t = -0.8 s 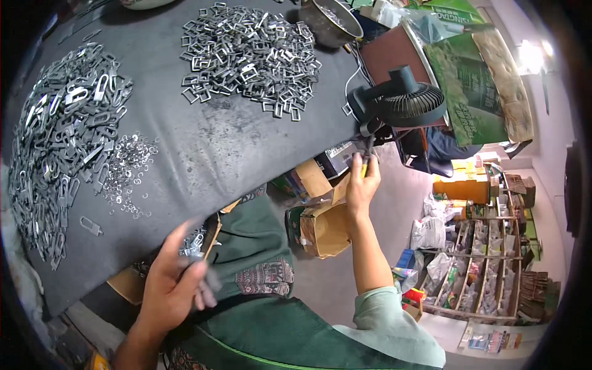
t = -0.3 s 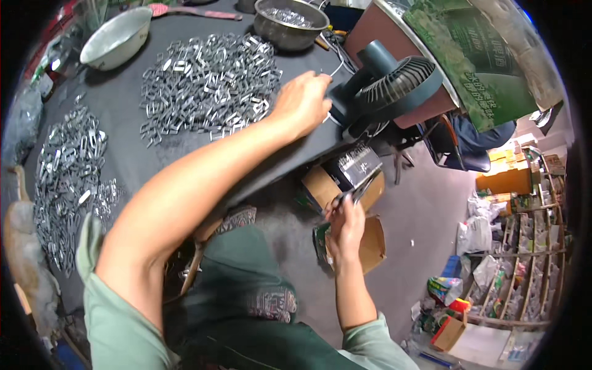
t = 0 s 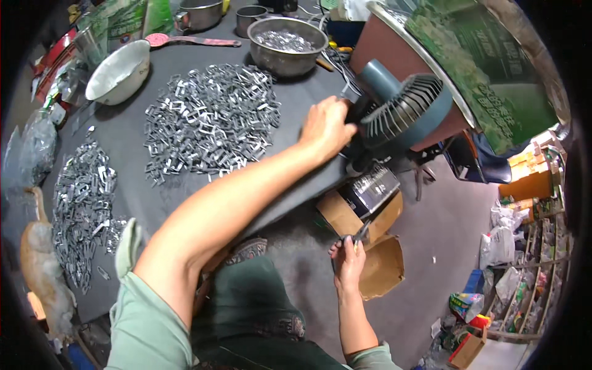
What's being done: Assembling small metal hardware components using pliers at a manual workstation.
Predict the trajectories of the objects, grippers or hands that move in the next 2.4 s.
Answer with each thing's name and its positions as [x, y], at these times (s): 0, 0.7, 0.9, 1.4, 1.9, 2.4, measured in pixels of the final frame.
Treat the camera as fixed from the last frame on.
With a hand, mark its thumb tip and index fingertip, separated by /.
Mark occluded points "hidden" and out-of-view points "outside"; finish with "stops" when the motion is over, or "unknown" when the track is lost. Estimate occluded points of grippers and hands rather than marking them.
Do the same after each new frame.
small dark desk fan: [393, 113] outside outside [298, 6] [302, 8] [293, 3]
yellow-handled pliers: [355, 239] [337, 231] [331, 227] [326, 228] [323, 231] [323, 237]
left hand: [352, 125]/[343, 110] [277, 14]/[275, 10] [262, 11]/[263, 7] [277, 25]/[279, 18] [284, 26]/[280, 16] [272, 28]/[267, 20]
right hand: [348, 235]/[343, 238] [330, 229]/[325, 232] [323, 226]/[319, 232] [317, 226]/[314, 233] [316, 229]/[312, 235] [315, 238]/[312, 243]

